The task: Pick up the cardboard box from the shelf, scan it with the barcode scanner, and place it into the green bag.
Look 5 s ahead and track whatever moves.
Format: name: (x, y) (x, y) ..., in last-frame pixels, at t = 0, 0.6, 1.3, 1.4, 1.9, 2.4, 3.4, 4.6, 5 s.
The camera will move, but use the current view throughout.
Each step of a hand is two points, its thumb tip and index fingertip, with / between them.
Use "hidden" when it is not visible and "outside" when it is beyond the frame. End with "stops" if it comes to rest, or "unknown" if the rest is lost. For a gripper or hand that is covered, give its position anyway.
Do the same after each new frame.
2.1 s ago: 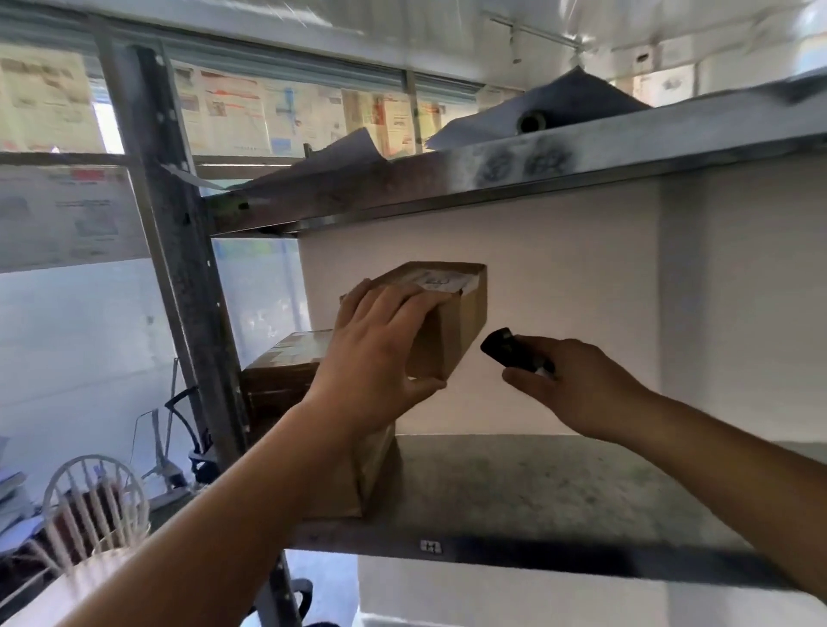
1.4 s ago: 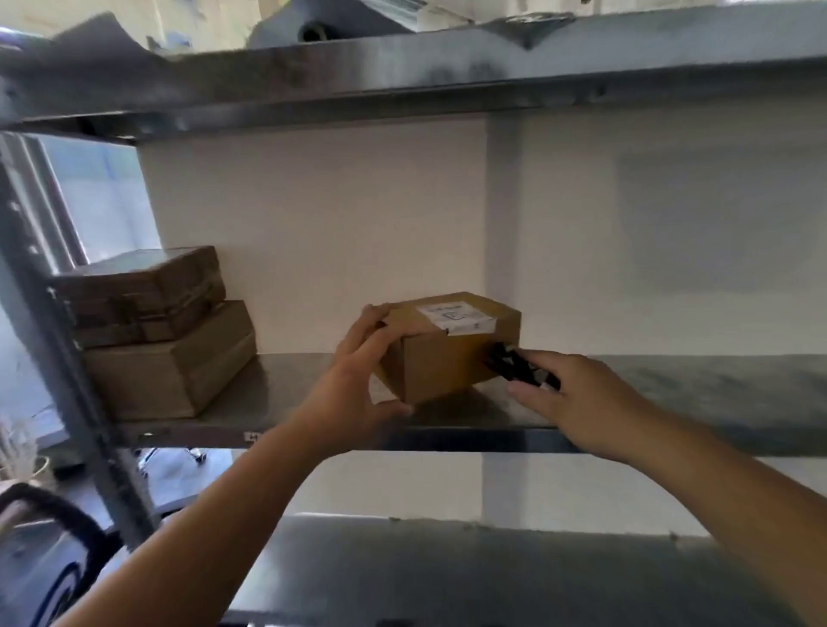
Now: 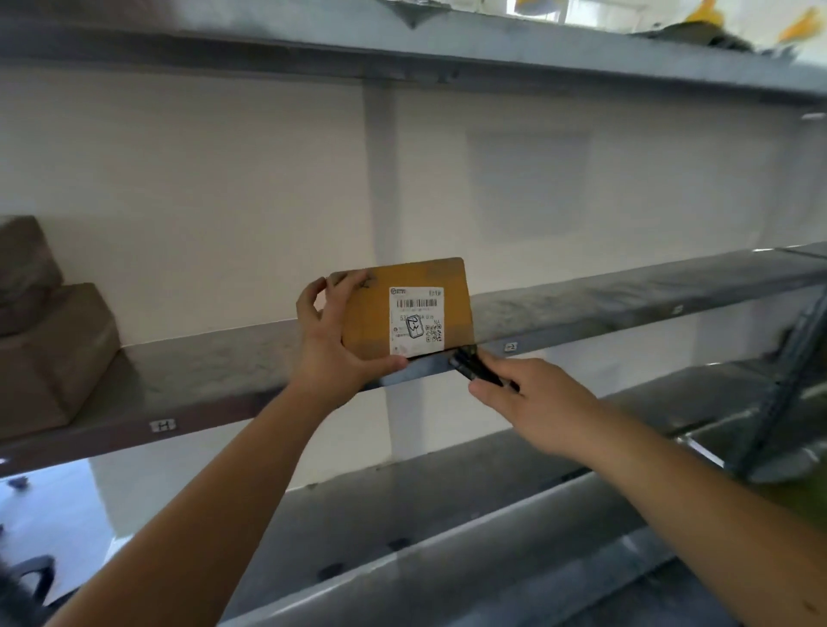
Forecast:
yellow-taped cardboard box: (403, 310) (405, 324) (502, 365) (541, 389) (797, 544) outside outside outside outside
black handheld barcode scanner: (477, 368) (500, 459) (595, 478) (645, 501) outside outside outside outside outside
left hand: (404, 358)/(363, 274) (407, 382)/(374, 296) (502, 431)/(477, 326) (542, 460)/(522, 349) (824, 625)/(769, 482) outside outside outside outside
right hand: (471, 376)/(460, 351) (497, 479)/(500, 423) (591, 494)/(594, 444) (639, 514)/(643, 473) outside outside outside outside outside

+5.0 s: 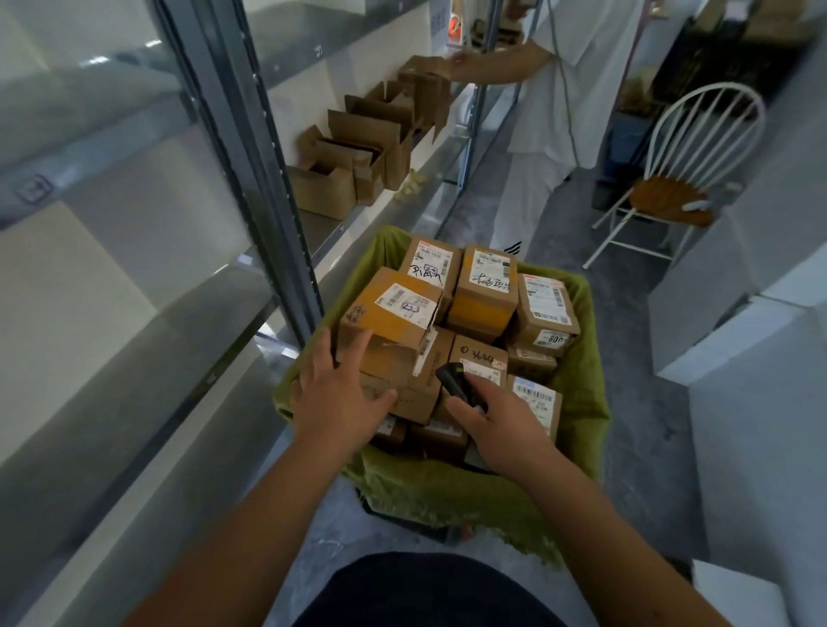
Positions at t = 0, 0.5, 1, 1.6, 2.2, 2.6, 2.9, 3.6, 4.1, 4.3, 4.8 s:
black handheld barcode scanner: (460, 387) (361, 450) (204, 531) outside hidden hidden hidden hidden hidden hidden hidden
left hand: (398, 388)/(363, 323) (289, 458)/(260, 396) (91, 608)/(10, 562) outside unknown
right hand: (449, 394)/(459, 373) (349, 470)/(374, 422) (193, 563)/(214, 497) outside unknown

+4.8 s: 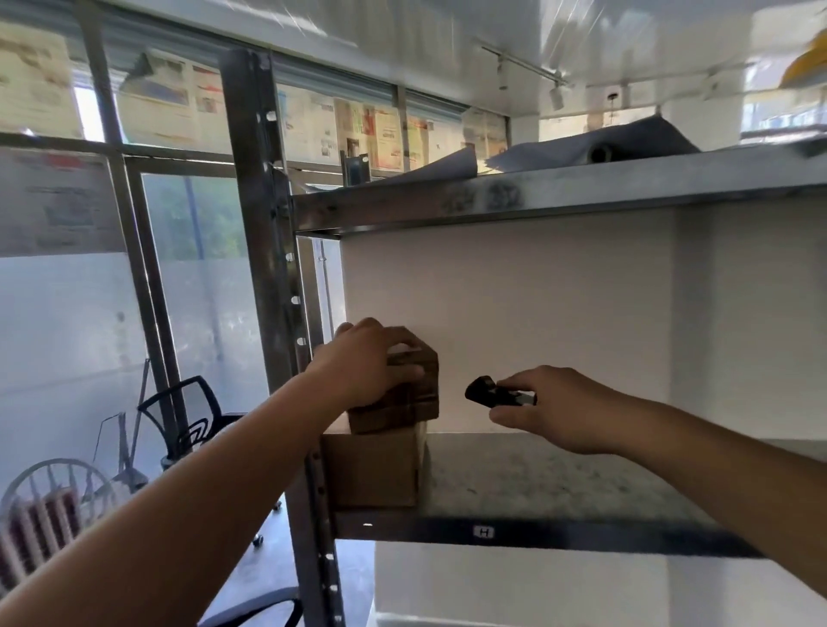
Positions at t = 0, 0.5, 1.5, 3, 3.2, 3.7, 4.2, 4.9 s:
dark brown taped cardboard box: (398, 385) (412, 382) (533, 391) outside outside outside hidden hidden
black handheld barcode scanner: (495, 393) (494, 388) (661, 457) outside outside hidden hidden hidden
left hand: (423, 366)/(420, 340) (418, 353)/(401, 331) (579, 460)/(540, 359) outside/(718, 590) outside outside unknown
right hand: (489, 406)/(491, 387) (487, 402)/(496, 394) (662, 468)/(641, 445) outside outside unknown

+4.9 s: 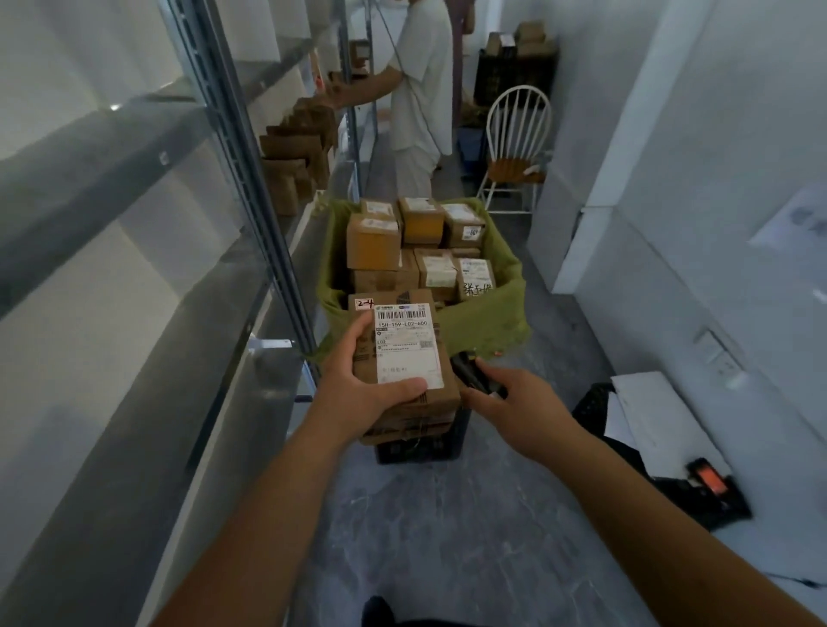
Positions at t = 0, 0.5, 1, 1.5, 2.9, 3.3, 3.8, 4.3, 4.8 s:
dark brown taped cardboard box: (401, 362) (437, 270) (443, 228) (429, 236) (428, 227) (430, 231) (430, 231) hidden hidden
black handheld barcode scanner: (474, 375) (487, 288) (483, 237) (465, 243) (468, 232) (478, 248) (475, 300) (473, 578) hidden
left hand: (425, 384)/(372, 310) (453, 272)/(421, 227) (467, 238)/(430, 194) (434, 241)/(423, 210) (447, 229)/(425, 204) (467, 251)/(434, 235) (479, 327)/(432, 329) outside unknown
right hand: (462, 386)/(476, 353) (477, 292)/(494, 276) (479, 237)/(483, 229) (463, 243)/(466, 238) (464, 233)/(471, 223) (480, 251)/(472, 239) (486, 304)/(457, 287) (510, 593)/(426, 573) unknown

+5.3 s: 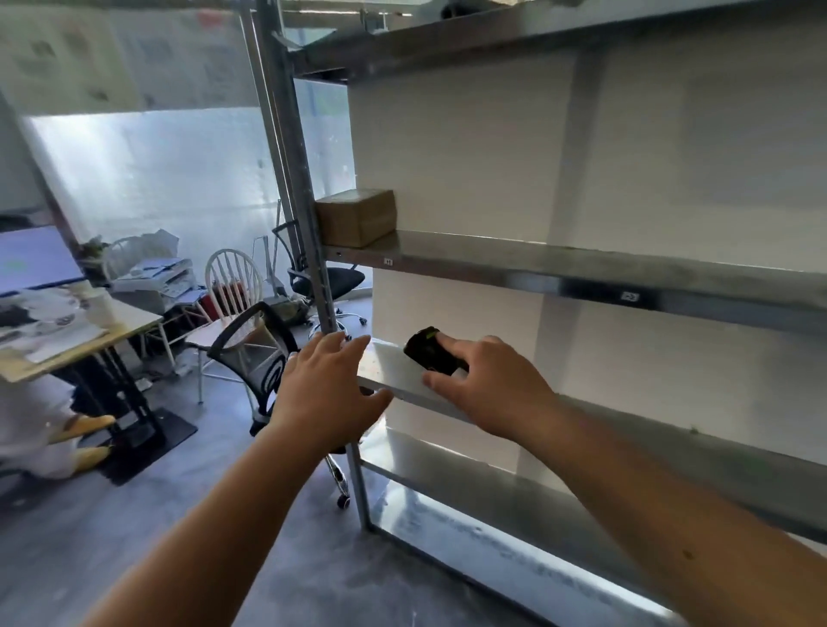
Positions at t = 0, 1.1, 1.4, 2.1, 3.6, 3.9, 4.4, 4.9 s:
plain brown cardboard box: (355, 217) (355, 217) (363, 223) (365, 225) (412, 220) (418, 227) stops
black handheld barcode scanner: (433, 353) (388, 223) (388, 223) (402, 223) (452, 234) (454, 242) (451, 247) (416, 276)
left hand: (395, 385)/(368, 325) (357, 220)/(361, 182) (361, 219)/(368, 195) (372, 209)/(369, 193) (397, 234)/(382, 194) (400, 250)/(387, 203) (405, 255)/(389, 198) (397, 264)/(382, 200)
right hand: (426, 367)/(439, 323) (377, 227)/(398, 212) (376, 227)/(398, 214) (391, 228)/(410, 214) (440, 236)/(456, 224) (444, 242)/(452, 232) (436, 246)/(454, 236) (399, 276)/(429, 268)

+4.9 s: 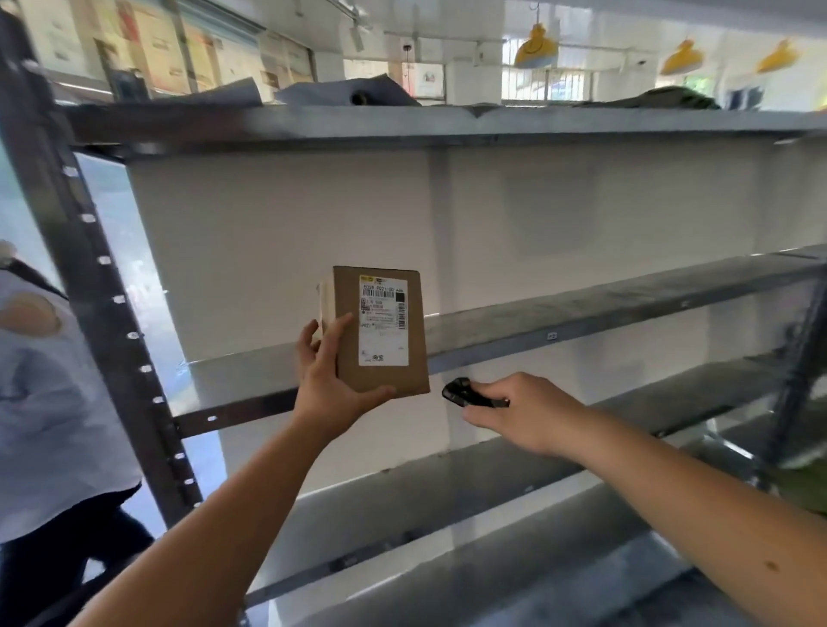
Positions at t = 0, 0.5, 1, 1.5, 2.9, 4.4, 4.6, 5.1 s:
plain brown cardboard box: (375, 331) (378, 341) (371, 343) (412, 404) outside outside outside outside
black handheld barcode scanner: (469, 394) (484, 450) (490, 466) (515, 473) outside outside outside outside
left hand: (393, 392)/(357, 317) (393, 406)/(359, 325) (391, 405)/(356, 326) (418, 452)/(377, 373) outside outside outside outside
right hand: (461, 405)/(462, 379) (474, 463)/(476, 437) (481, 484)/(483, 447) (503, 487)/(511, 457) outside outside outside outside

